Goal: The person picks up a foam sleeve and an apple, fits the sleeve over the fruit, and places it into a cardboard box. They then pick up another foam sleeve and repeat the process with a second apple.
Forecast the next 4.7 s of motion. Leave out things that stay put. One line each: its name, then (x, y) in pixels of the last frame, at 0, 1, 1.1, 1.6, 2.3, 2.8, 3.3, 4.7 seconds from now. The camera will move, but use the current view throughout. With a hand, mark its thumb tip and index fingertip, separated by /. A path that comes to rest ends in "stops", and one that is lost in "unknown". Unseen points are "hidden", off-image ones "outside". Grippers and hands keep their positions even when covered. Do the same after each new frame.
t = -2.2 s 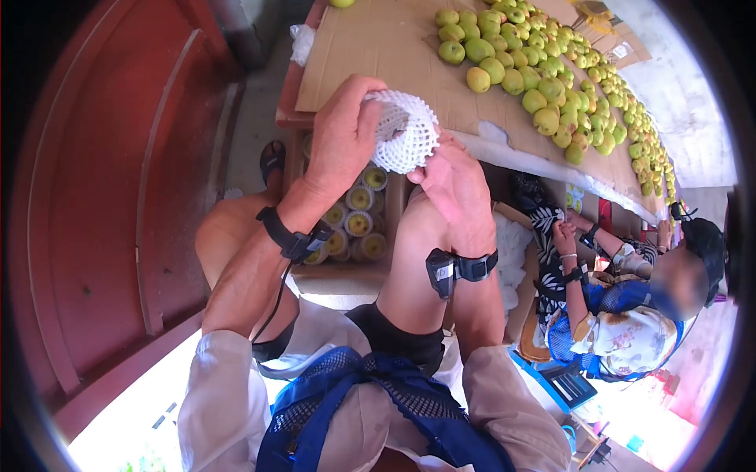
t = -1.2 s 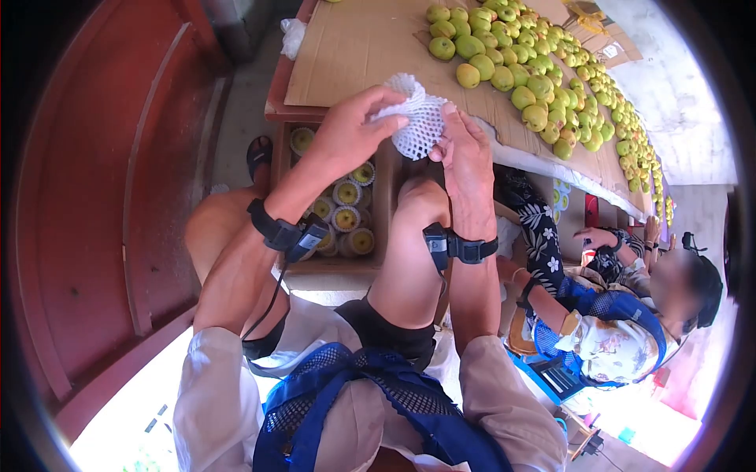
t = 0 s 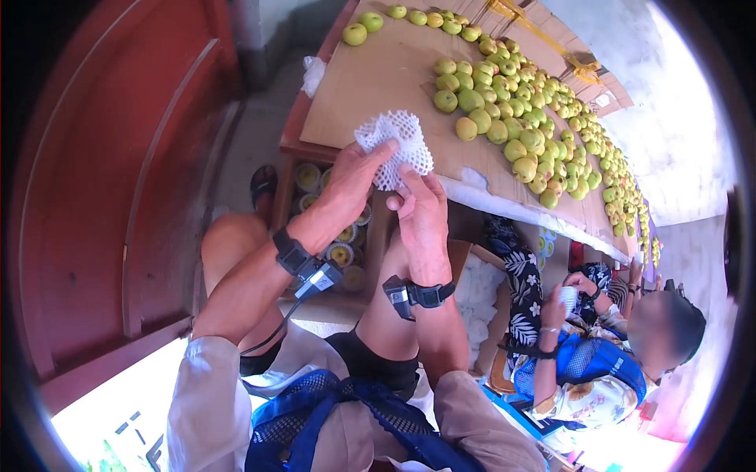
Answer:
white foam net sleeve: (396, 147) (408, 164) (409, 165) (403, 165) (399, 162) (395, 158) (387, 160) (402, 178)
left hand: (393, 144)/(400, 139) (399, 171)/(400, 156) (401, 170)/(402, 157) (393, 154)/(397, 146) (396, 161)/(398, 150) (389, 157)/(397, 150) (380, 142)/(391, 143) (402, 160)/(416, 158)
right hand: (411, 168)/(411, 161) (422, 155)/(425, 154) (422, 156)/(426, 155) (425, 159)/(427, 158) (413, 167)/(424, 160) (400, 175)/(405, 159) (413, 178)/(419, 166) (442, 202)/(421, 189)

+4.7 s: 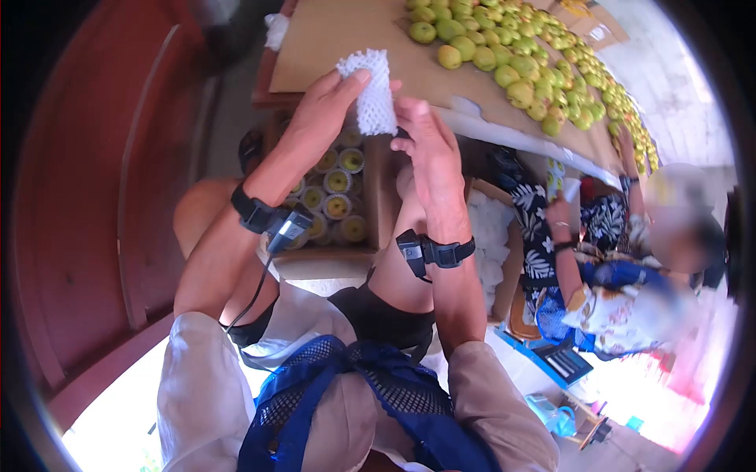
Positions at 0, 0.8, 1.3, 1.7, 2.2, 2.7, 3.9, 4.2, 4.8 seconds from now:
white foam net sleeve: (371, 92) (412, 222) (378, 233) (374, 235) (377, 235) (361, 234) (393, 287) (413, 324) (377, 257)
left hand: (365, 71)/(384, 73) (413, 201)/(430, 205) (375, 207)/(387, 208) (371, 206)/(385, 197) (387, 207)/(394, 201) (369, 206)/(378, 203) (421, 233)/(429, 242) (437, 263)/(446, 276) (391, 257)/(398, 259)
right hand: (418, 107)/(396, 103) (407, 261)/(390, 256) (382, 262)/(368, 261) (380, 262)/(367, 262) (368, 265)/(367, 248) (355, 257)/(352, 240) (372, 295)/(376, 269) (385, 334)/(378, 314) (343, 276)/(339, 263)

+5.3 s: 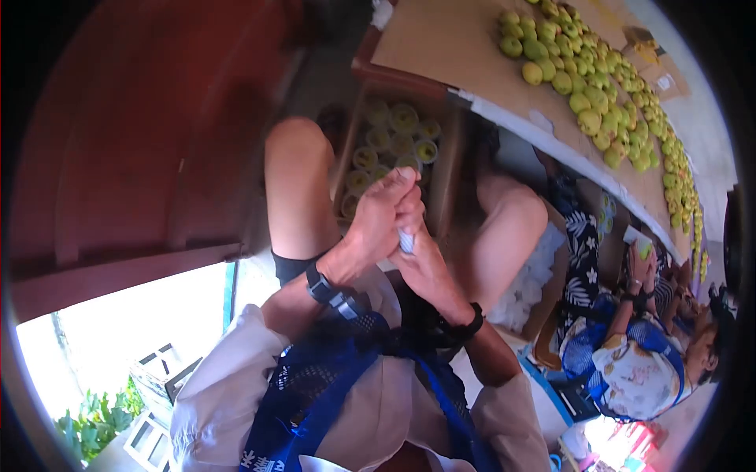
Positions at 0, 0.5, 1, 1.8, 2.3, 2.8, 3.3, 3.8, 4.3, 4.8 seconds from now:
white foam net sleeve: (406, 230) (409, 229) (404, 219) (421, 172) (433, 194) (428, 196) (430, 197) (431, 199) (420, 190) (421, 184)
left hand: (409, 174)/(415, 184) (400, 170)/(412, 178) (401, 166)/(407, 167) (421, 175)/(424, 161) (426, 195)/(433, 179) (430, 199)/(431, 183) (427, 194)/(429, 188) (427, 194)/(428, 193) (419, 188)/(420, 181) (417, 180)/(420, 174)
right hand: (386, 243)/(393, 223) (414, 245)/(406, 242) (415, 239)/(412, 238) (437, 198)/(442, 190) (447, 195)/(440, 192) (443, 197)/(434, 193) (445, 196)/(436, 196) (449, 196)/(437, 194) (446, 193)/(445, 184) (461, 195)/(457, 187)

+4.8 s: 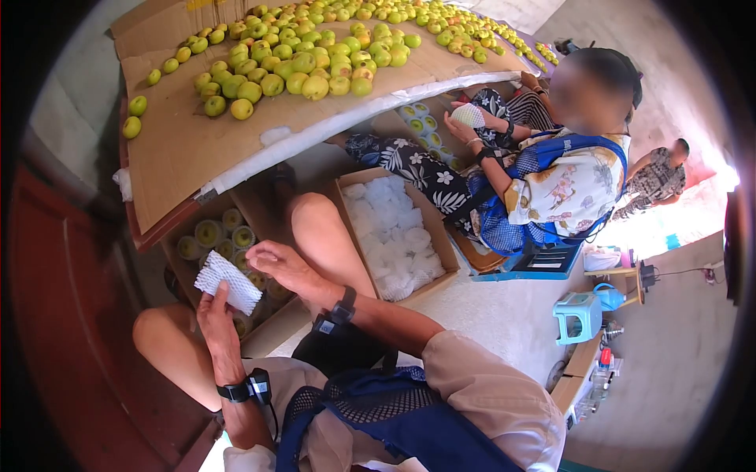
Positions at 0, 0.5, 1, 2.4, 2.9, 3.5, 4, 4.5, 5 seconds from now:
white foam net sleeve: (228, 282) (216, 281) (157, 229) (158, 232) (157, 234) stops
left hand: (221, 283)/(222, 275) (209, 282)/(211, 271) (152, 233)/(156, 221) (147, 236)/(151, 223) stops
right hand: (253, 262)/(249, 258) (286, 253)/(265, 259) (275, 250)/(250, 256) (255, 261)/(233, 264) (276, 245)/(254, 252) (534, 330)/(349, 359) (513, 352)/(365, 401) (483, 347)/(339, 382) (418, 279)/(253, 315)

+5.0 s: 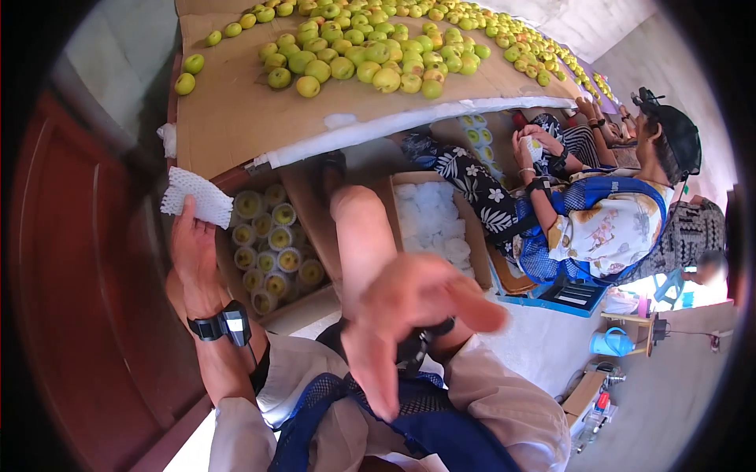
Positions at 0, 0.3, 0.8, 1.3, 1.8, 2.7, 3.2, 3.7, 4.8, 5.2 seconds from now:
white foam net sleeve: (197, 198) (197, 198) (195, 196) (200, 199) (199, 199) (178, 214) (154, 245) (141, 218) (166, 174) (166, 176)
left hand: (186, 199)/(192, 187) (187, 199)/(190, 187) (185, 201)/(188, 189) (189, 201)/(191, 190) (187, 202)/(195, 190) (176, 233)/(179, 220) (155, 247)/(148, 233) (142, 222)/(136, 204) (164, 180)/(164, 159) (165, 181)/(163, 161)
right hand: (505, 305)/(358, 325) (355, 200)/(303, 196) (352, 197)/(310, 193) (351, 198)/(308, 196) (344, 199)/(308, 195) (369, 183)/(329, 172) (402, 181)/(355, 168) (386, 186)/(342, 175) (407, 344)/(398, 341) (402, 333)/(395, 327)

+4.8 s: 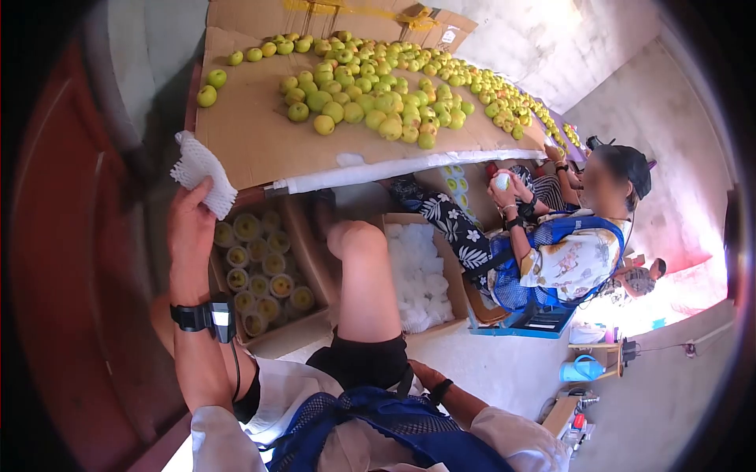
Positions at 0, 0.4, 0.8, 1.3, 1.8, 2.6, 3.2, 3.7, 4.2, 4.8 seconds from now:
white foam net sleeve: (204, 175) (202, 177) (197, 178) (199, 175) (187, 180) (169, 185) (164, 182) (168, 183) (198, 170) (264, 136)
left hand: (204, 179)/(203, 160) (203, 181)/(200, 162) (197, 181)/(197, 165) (200, 177)/(200, 163) (187, 180)/(186, 166) (167, 183)/(168, 175) (162, 180)/(163, 168) (170, 179)/(168, 166) (212, 181)/(206, 171) (249, 154)/(256, 135)
right hand: (395, 368)/(385, 365) (390, 358)/(382, 353) (406, 368)/(397, 365) (388, 342)/(380, 338) (361, 239)/(363, 225) (348, 235)/(342, 232) (346, 236)/(344, 232) (352, 243)/(346, 240) (227, 186)/(218, 192) (280, 129)/(266, 135)

